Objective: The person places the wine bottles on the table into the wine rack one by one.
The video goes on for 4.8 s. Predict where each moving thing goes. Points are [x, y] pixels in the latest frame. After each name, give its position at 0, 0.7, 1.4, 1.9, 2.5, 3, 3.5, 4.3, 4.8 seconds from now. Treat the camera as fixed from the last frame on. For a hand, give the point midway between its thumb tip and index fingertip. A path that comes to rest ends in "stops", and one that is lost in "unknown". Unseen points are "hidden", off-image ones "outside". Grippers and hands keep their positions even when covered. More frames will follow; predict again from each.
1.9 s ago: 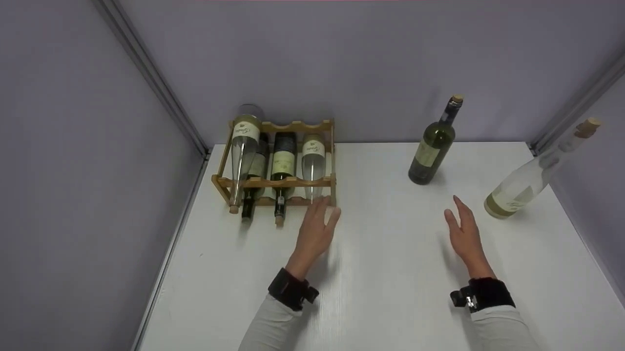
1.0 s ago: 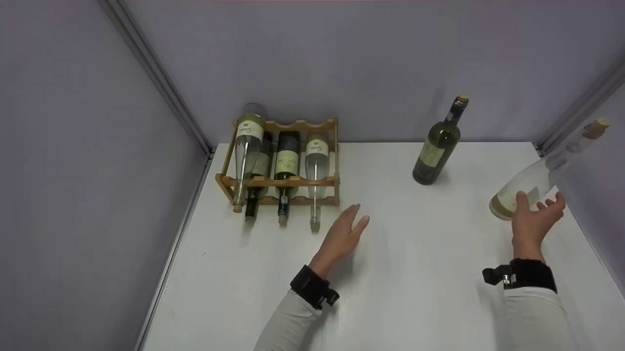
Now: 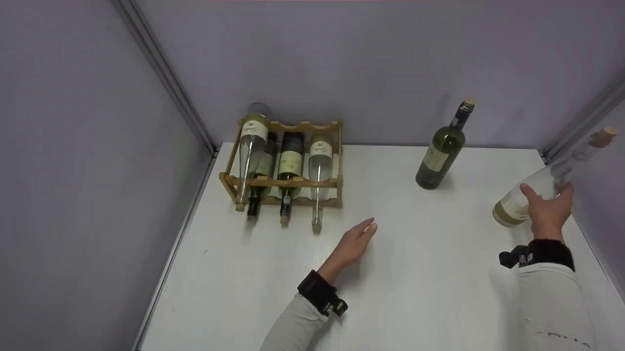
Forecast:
clear wine bottle with white label: [538, 188] [528, 192] [483, 198] [463, 208] [441, 217] [433, 218] [424, 216] [406, 208] [390, 190]
left hand: [373, 221] [374, 222] [371, 217] [375, 205] [396, 221] [392, 232] [386, 236] [372, 236] [362, 226]
right hand: [545, 181] [529, 181] [476, 194] [448, 207] [425, 218] [413, 220] [405, 222] [404, 217] [404, 213]

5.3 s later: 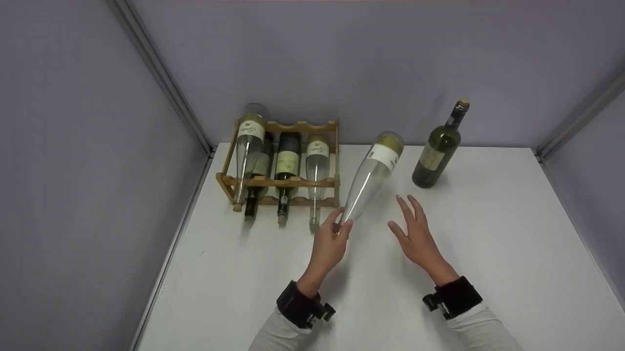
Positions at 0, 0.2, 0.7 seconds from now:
clear wine bottle with white label: [370, 175] [363, 170] [338, 159]
left hand: [347, 213] [342, 210] [321, 202]
right hand: [392, 209] [385, 208] [369, 206]

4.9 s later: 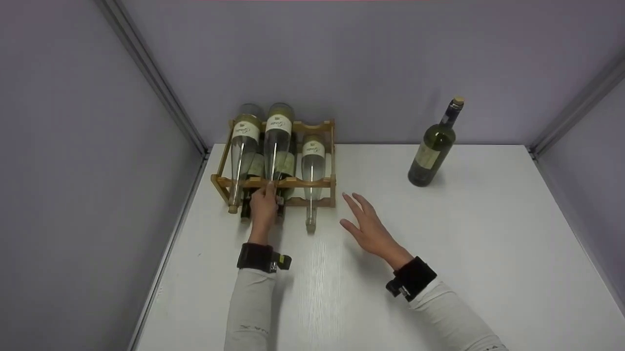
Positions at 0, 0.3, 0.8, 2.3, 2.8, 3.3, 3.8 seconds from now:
left hand: [273, 188] [274, 188] [268, 183] [325, 198] [351, 208] [361, 213] [370, 214]
right hand: [342, 207] [343, 207] [352, 207] [416, 195] [428, 180] [443, 158] [452, 136]

